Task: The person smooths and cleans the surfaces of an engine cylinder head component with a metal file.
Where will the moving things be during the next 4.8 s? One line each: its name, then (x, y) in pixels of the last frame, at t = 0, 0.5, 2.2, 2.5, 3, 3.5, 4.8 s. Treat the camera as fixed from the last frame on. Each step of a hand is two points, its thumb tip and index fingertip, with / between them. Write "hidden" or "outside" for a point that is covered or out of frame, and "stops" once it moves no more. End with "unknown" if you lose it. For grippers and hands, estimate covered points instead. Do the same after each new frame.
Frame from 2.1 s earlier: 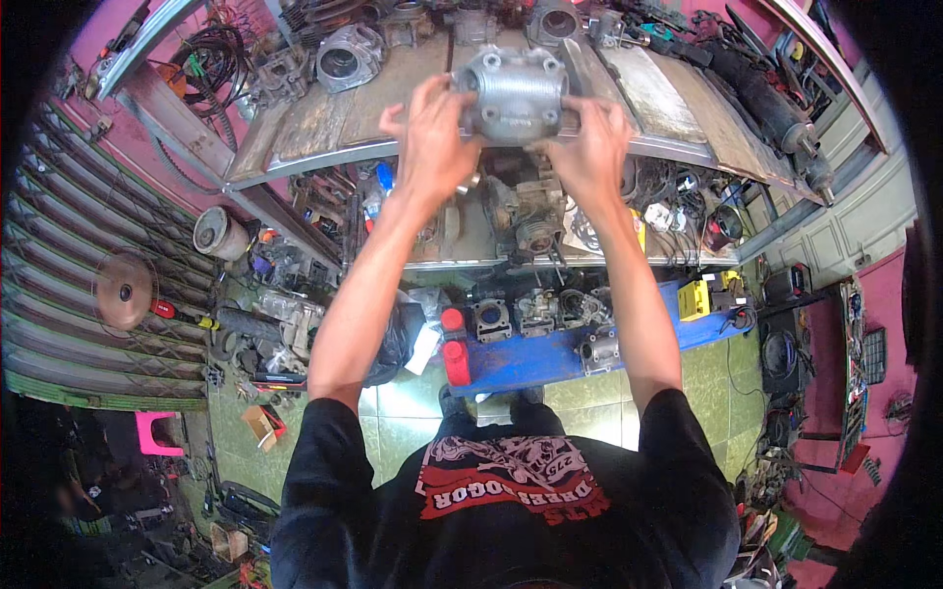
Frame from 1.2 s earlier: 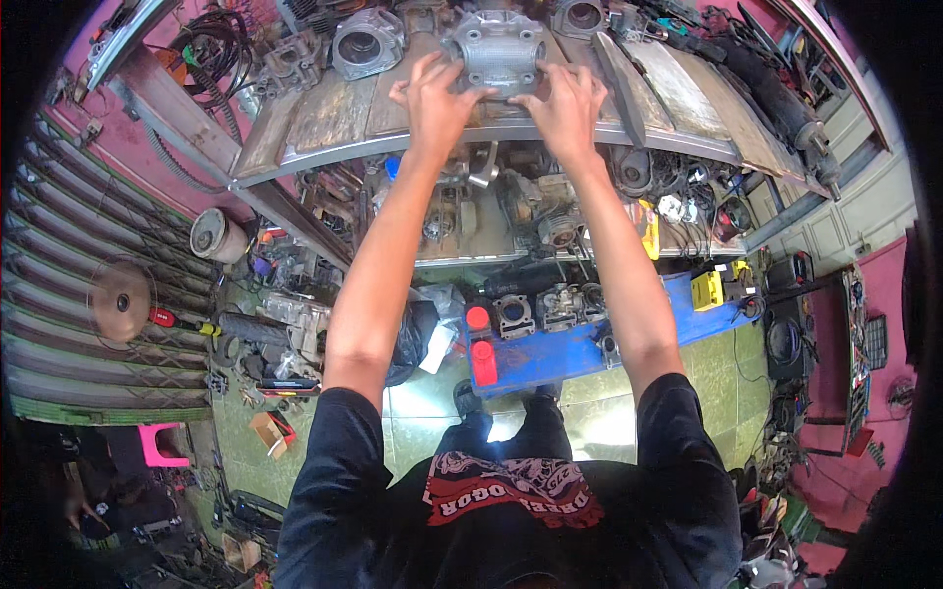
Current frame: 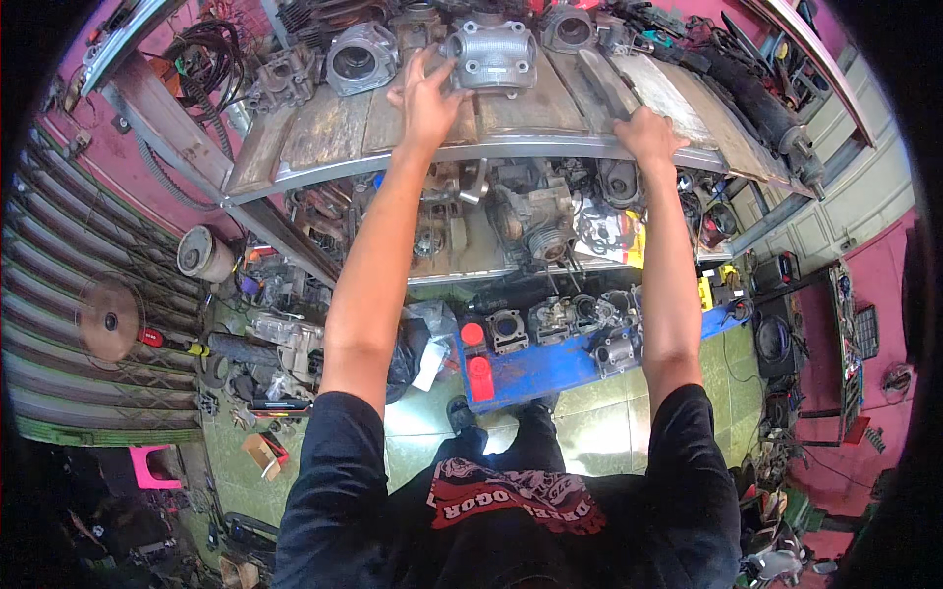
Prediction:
long dark-handled wire brush (file-like tool): (614, 94) (543, 56) (454, 55) (444, 56) (444, 55) (454, 61) (502, 79)
left hand: (472, 93)/(457, 61) (476, 91)/(455, 56) (464, 91)/(462, 73) (476, 88)/(468, 80) (471, 90)/(468, 84) (470, 93)/(464, 88) (481, 94)/(454, 60)
right hand: (614, 124)/(636, 121) (546, 102)/(566, 64) (470, 92)/(469, 55) (457, 92)/(462, 68) (457, 91)/(464, 72) (477, 105)/(470, 68) (508, 143)/(512, 98)

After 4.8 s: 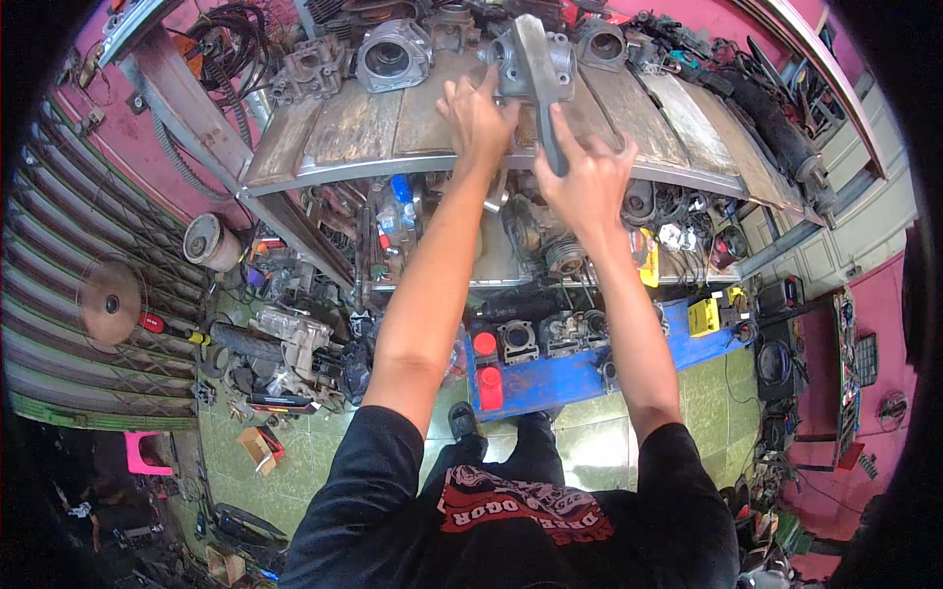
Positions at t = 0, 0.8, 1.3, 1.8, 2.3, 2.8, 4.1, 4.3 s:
long dark-handled wire brush (file-like tool): (544, 93) (545, 80) (535, 119) (543, 90) (550, 77) (542, 116) (595, 120) (594, 111)
right hand: (542, 157)/(550, 112) (537, 146)/(549, 101) (529, 169)/(541, 127) (532, 151)/(545, 107) (538, 137)/(554, 95) (536, 172)/(549, 129) (578, 164)/(599, 135) (577, 160)/(594, 135)

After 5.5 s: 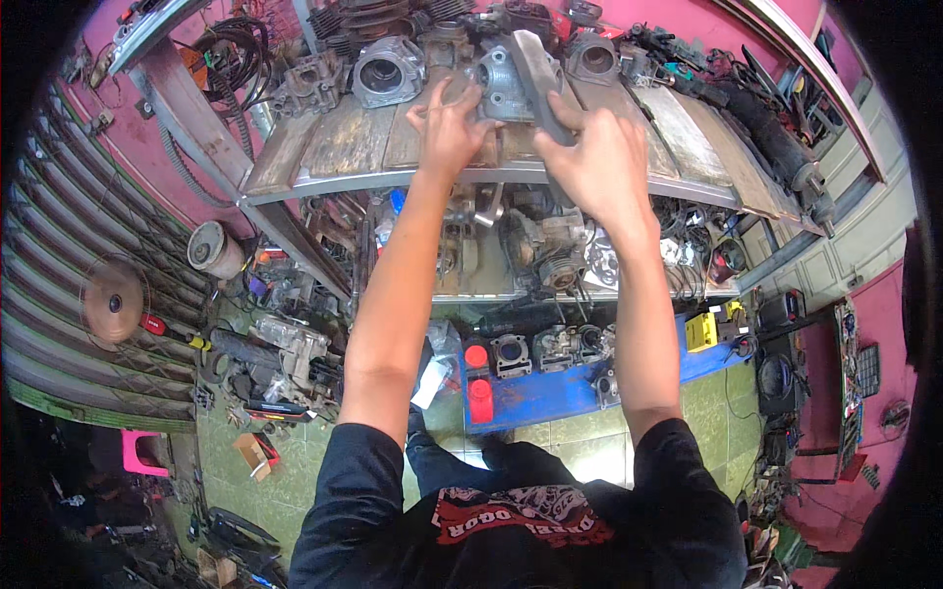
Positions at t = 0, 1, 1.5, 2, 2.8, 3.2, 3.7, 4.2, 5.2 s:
silver engine cylinder head: (514, 84) (519, 99) (520, 102) (521, 99) (519, 90) (515, 87) (531, 93) stops
long dark-handled wire brush (file-like tool): (544, 90) (564, 165) (573, 161) (573, 153) (543, 85) (542, 53) (540, 124) (551, 143) (548, 110)
left hand: (501, 121)/(485, 88) (515, 138)/(482, 107) (515, 137)/(481, 62) (514, 138)/(487, 63) (514, 127)/(479, 55) (506, 125)/(476, 54) (511, 133)/(486, 57) (515, 134)/(494, 56) (508, 132)/(497, 55)
right hand: (541, 125)/(557, 89) (554, 226)/(569, 184) (564, 219)/(573, 198) (562, 211)/(571, 190) (539, 136)/(552, 85) (534, 110)/(548, 60) (552, 197)/(551, 135) (584, 216)/(565, 159) (539, 183)/(558, 126)

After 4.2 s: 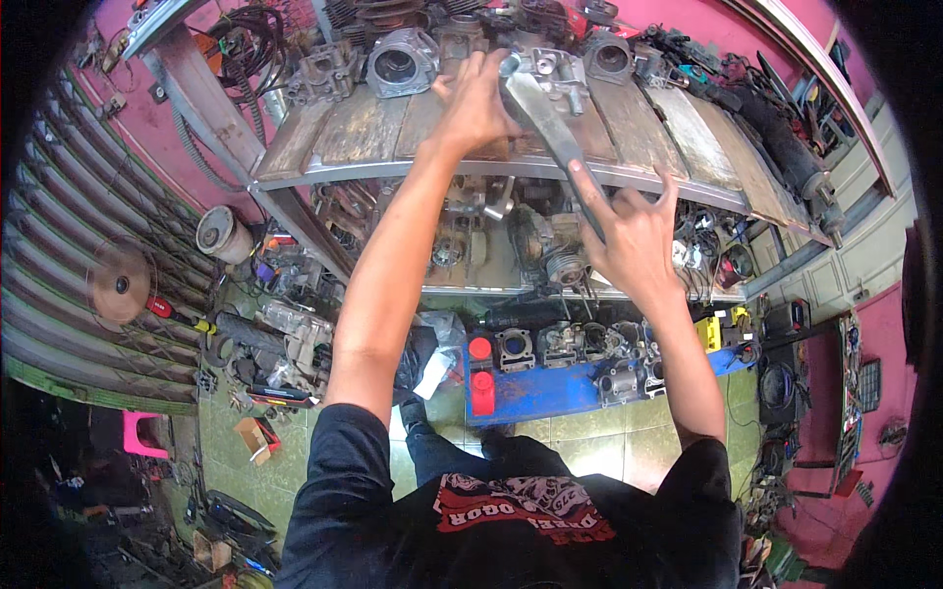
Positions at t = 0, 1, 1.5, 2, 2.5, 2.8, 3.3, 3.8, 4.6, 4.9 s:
silver engine cylinder head: (544, 87) (545, 87) (536, 90) (539, 91) (545, 90) (539, 96) (520, 90) (527, 89) (539, 93) (542, 92)
long dark-handled wire brush (file-like tool): (558, 140) (557, 107) (546, 133) (546, 136) (569, 101) (550, 142) (564, 126) (588, 164) (564, 150) (613, 143)
left hand: (524, 130)/(505, 52) (517, 128)/(508, 51) (513, 129)/(494, 49) (509, 132)/(497, 52) (518, 130)/(510, 52) (509, 131)/(500, 53) (507, 132)/(479, 57) (498, 121)/(478, 60) (505, 124)/(495, 53) (512, 124)/(497, 52)
right hand: (589, 213)/(571, 156) (545, 179)/(566, 123) (533, 191)/(550, 139) (537, 201)/(552, 145) (551, 173)/(574, 117) (542, 205)/(562, 150) (554, 200)/(570, 147) (569, 221)/(591, 175) (553, 211)/(573, 157) (588, 205)/(617, 157)

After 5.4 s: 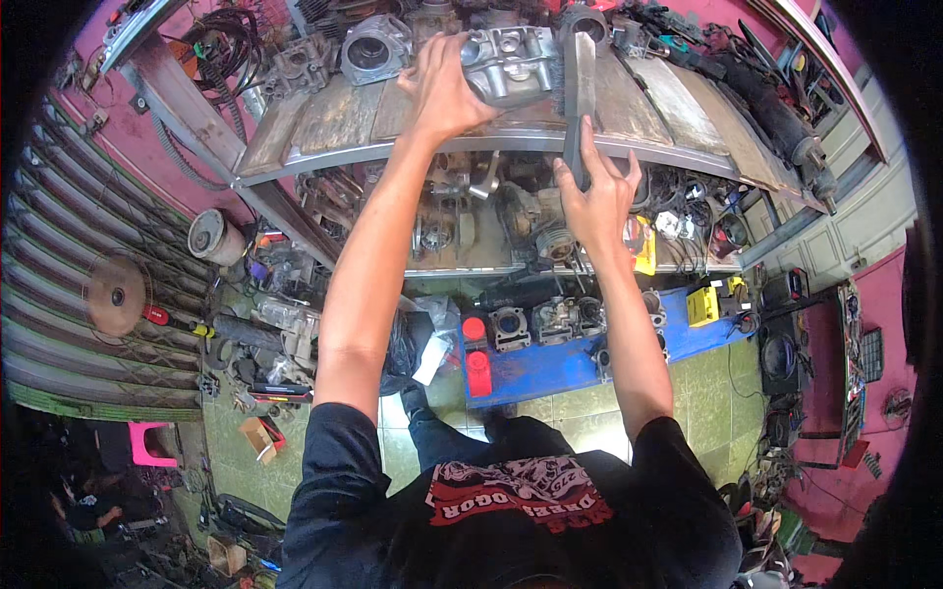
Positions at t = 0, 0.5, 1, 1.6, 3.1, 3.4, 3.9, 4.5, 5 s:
silver engine cylinder head: (508, 65) (500, 64) (479, 77) (476, 75) (491, 64) (487, 66) (506, 73) (499, 72) (508, 74)
long dark-handled wire brush (file-like tool): (579, 107) (562, 88) (532, 82) (522, 90) (544, 85) (530, 81) (482, 46) (444, 139) (467, 124)
left hand: (499, 103)/(467, 33) (486, 93)/(471, 30) (480, 116)/(451, 46) (485, 108)/(438, 61) (490, 93)/(451, 55) (493, 103)/(449, 66) (482, 110)/(448, 63) (450, 104)/(443, 67) (476, 117)/(455, 68)
right hand: (560, 165)/(586, 116) (548, 148)/(570, 96) (523, 147)/(537, 91) (518, 153)/(531, 98) (532, 146)/(553, 94) (515, 145)/(535, 88) (471, 113)/(490, 63) (446, 199)/(451, 142) (457, 193)/(468, 131)

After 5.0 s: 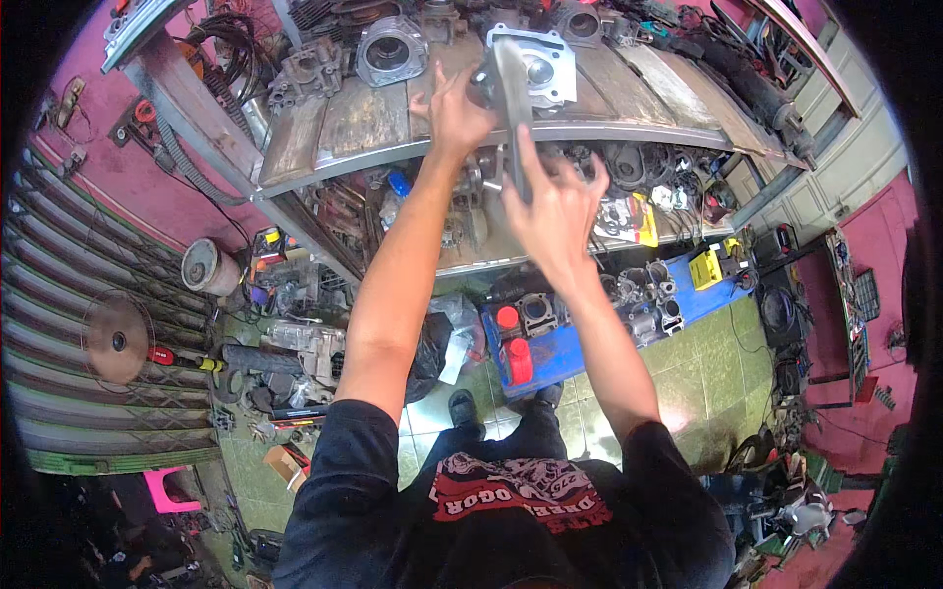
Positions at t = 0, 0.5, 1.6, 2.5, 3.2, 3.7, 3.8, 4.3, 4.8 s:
silver engine cylinder head: (529, 71) (536, 72) (528, 68) (529, 67) (515, 65) (514, 62) (510, 62) (507, 63) (515, 62)
long dark-handled wire brush (file-like tool): (517, 118) (529, 82) (542, 95) (541, 83) (560, 89) (554, 73) (551, 74) (554, 76) (562, 79)
left hand: (501, 112)/(477, 67) (508, 108)/(487, 69) (517, 111)/(484, 68) (519, 113)/(484, 66) (522, 103)/(475, 62) (522, 97)/(472, 52) (520, 91)/(470, 40) (513, 89)/(499, 36) (518, 87)/(505, 39)
right hand: (510, 183)/(521, 125) (513, 148)/(528, 91) (534, 159)/(550, 103) (533, 151)/(550, 96) (547, 148)/(564, 97) (546, 128)/(559, 79) (545, 132)/(557, 81) (544, 136)/(557, 83) (549, 134)/(566, 83)

